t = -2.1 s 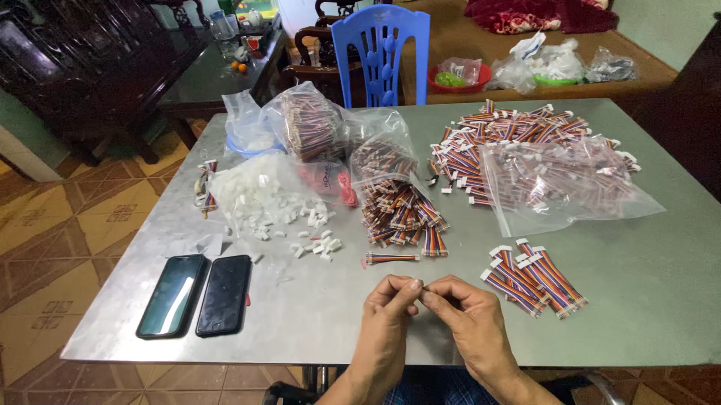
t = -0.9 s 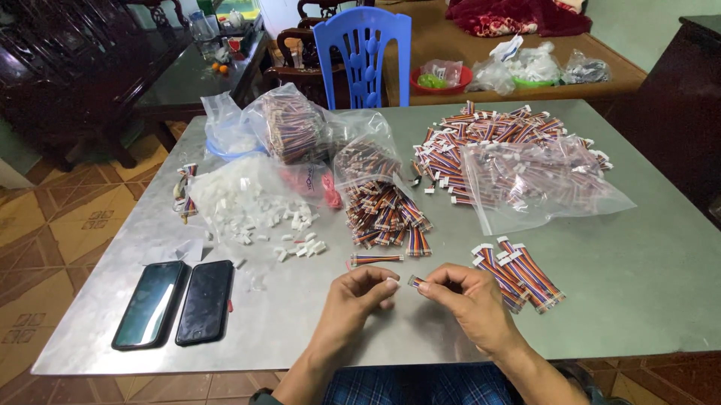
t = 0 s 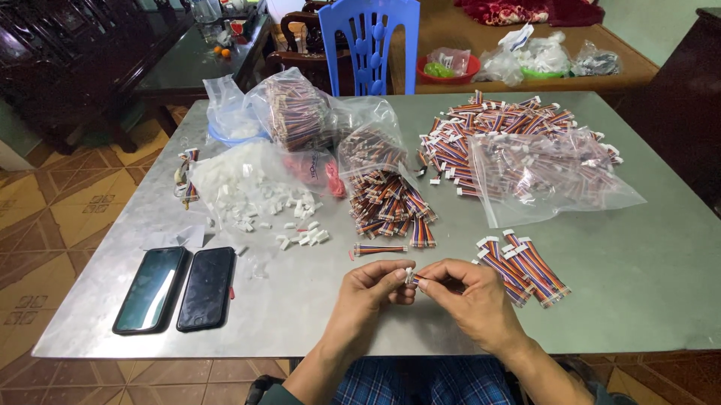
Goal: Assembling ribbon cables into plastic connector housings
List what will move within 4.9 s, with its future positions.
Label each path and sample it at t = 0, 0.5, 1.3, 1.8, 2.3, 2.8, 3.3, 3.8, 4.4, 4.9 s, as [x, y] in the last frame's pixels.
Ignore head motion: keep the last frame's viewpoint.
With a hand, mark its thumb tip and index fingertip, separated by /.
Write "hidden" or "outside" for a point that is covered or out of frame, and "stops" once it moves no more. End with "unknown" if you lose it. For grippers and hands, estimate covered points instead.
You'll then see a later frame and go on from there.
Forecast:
left hand: [405, 273]/[414, 265] [408, 277]/[415, 269] [408, 285]/[414, 272] [411, 286]/[417, 275] [410, 286]/[415, 276] [404, 287]/[410, 276] [404, 275]/[408, 288] [406, 276]/[412, 288] [402, 270]/[406, 284] [400, 266]/[401, 288]
right hand: [421, 283]/[417, 289] [423, 284]/[425, 295] [424, 288]/[428, 298] [422, 286]/[422, 294] [414, 288]/[428, 301] [412, 290]/[416, 295] [411, 288]/[412, 287] stops

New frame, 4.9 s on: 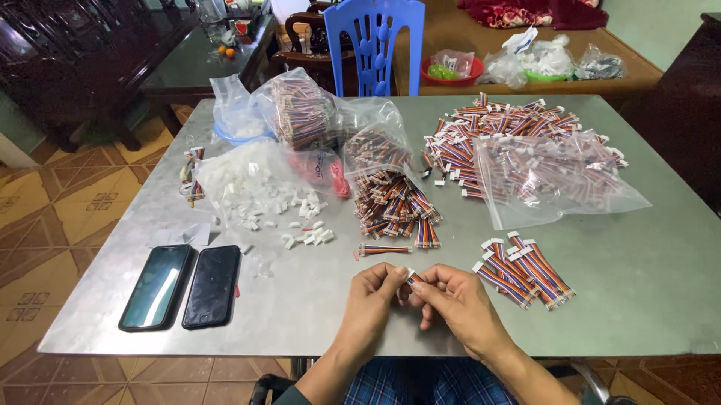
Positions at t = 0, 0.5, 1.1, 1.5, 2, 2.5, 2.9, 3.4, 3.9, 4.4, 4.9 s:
multicolored ribbon cable: [420, 283] [440, 294] [461, 292] [476, 291] [496, 290] stops
multicolored ribbon cable: [386, 250] [385, 251] [411, 263] [422, 285] [429, 273] [427, 274] [429, 288] [423, 281] [423, 281] [435, 296] [430, 320]
white plastic connector housing: [409, 273] [420, 268] [438, 267] [451, 267] [469, 266] stops
left hand: [405, 268]/[405, 290] [368, 270]/[375, 261] [400, 280]/[390, 271] [415, 292]/[420, 292] [423, 296]/[415, 307] [425, 297]/[421, 304] [430, 311]/[424, 316] [423, 302]/[412, 305] [420, 297]/[414, 304] [417, 291]/[417, 285] [420, 289]/[415, 295]
right hand: [413, 285]/[413, 294] [430, 275]/[423, 286] [432, 277]/[439, 263] [428, 268]/[431, 273] [418, 280]/[421, 287] [417, 284]/[419, 291] [422, 280]/[445, 294] [413, 293]/[426, 302] [414, 289]/[419, 296] [424, 280]/[446, 295] [411, 303]/[428, 313]

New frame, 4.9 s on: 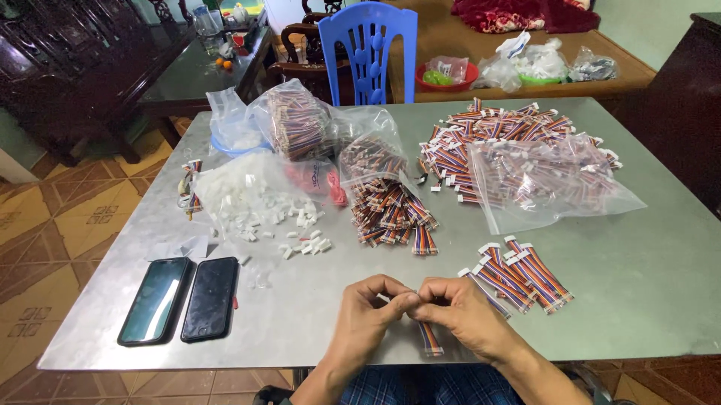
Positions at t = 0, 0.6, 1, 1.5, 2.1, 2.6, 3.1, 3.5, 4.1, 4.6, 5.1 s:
multicolored ribbon cable: [427, 327] [423, 285] [422, 287] [429, 286] [423, 287] [424, 289] [427, 286] [420, 287] [420, 290] stops
white plastic connector housing: hidden hidden hidden [349, 276] [350, 276] [351, 276] [397, 281] [404, 280] [408, 283] [408, 287] [410, 290]
left hand: [417, 296]/[412, 302] [392, 276]/[381, 263] [310, 257]/[309, 249] [327, 278]/[337, 266] [355, 275]/[357, 274] [366, 275]/[366, 273] [400, 284]/[402, 279] [400, 279]/[408, 269] [404, 283]/[412, 273] stops
right hand: [408, 311]/[426, 320] [416, 286]/[414, 289] [417, 288]/[420, 296] [424, 286]/[427, 293] [418, 287]/[426, 299] [420, 287]/[426, 298] [423, 285]/[430, 298] [420, 289]/[416, 296] [420, 291]/[417, 297] [419, 291]/[419, 303] [420, 293]/[429, 310]

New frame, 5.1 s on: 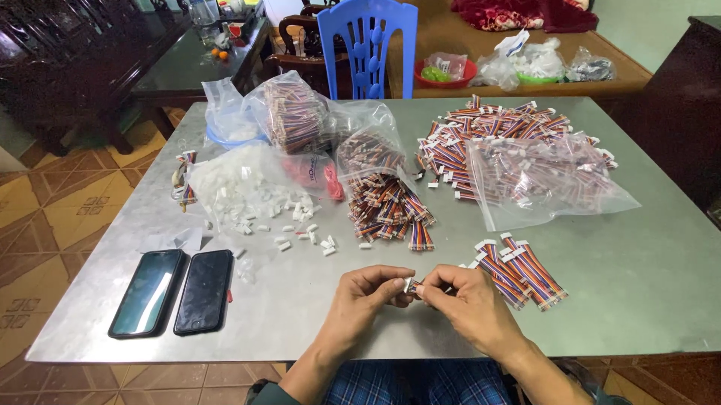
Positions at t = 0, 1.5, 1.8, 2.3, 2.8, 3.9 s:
right hand: [418, 288]/[427, 305] [416, 291]/[428, 307] [419, 295]/[424, 305] [418, 290]/[420, 297] stops

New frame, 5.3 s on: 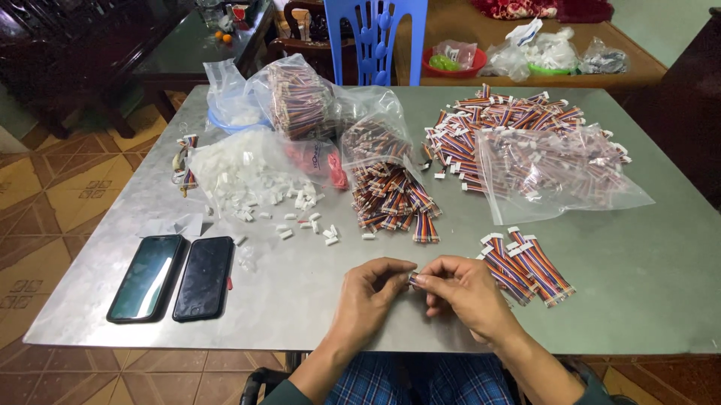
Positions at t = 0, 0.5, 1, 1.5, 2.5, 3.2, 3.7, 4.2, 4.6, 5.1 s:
white plastic connector housing: [411, 278] [407, 272] [408, 273] [404, 269] [403, 273] [409, 260] stops
left hand: [407, 275]/[414, 268] [403, 265]/[406, 278] [407, 269]/[410, 281] [399, 260]/[400, 281] [398, 262]/[398, 279] [388, 259]/[406, 250] [407, 265]/[407, 256] stops

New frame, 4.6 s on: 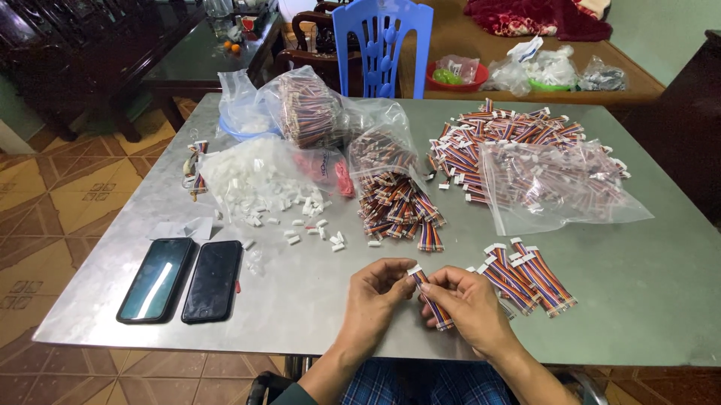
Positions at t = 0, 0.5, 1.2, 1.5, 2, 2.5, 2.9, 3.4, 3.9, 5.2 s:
multicolored ribbon cable: [431, 298] [431, 299] [439, 293] [449, 288] hidden hidden hidden hidden [540, 284] [540, 284]
multicolored ribbon cable: [429, 236] [429, 236] [429, 236] [429, 236] [429, 236] [428, 231] [439, 244] [440, 248] [431, 264] [432, 287]
white plastic connector housing: [415, 270] [415, 269] [423, 263] [433, 258] hidden hidden hidden hidden hidden hidden
left hand: [416, 279]/[415, 265] [415, 277]/[416, 265] [402, 274]/[406, 260] [396, 273]/[404, 261] [400, 276]/[408, 267] [403, 279]/[409, 269] [401, 278]/[408, 269] [401, 270]/[405, 264] [422, 294]/[411, 264] [430, 310]/[425, 313]
right hand: [421, 287]/[422, 292] [420, 286]/[422, 294] [427, 286]/[431, 293] [436, 280]/[439, 288] [433, 251]/[440, 243] [417, 233]/[434, 232] [442, 245]/[440, 235] [442, 266]/[446, 266] [425, 281]/[429, 279] [425, 285]/[430, 294]

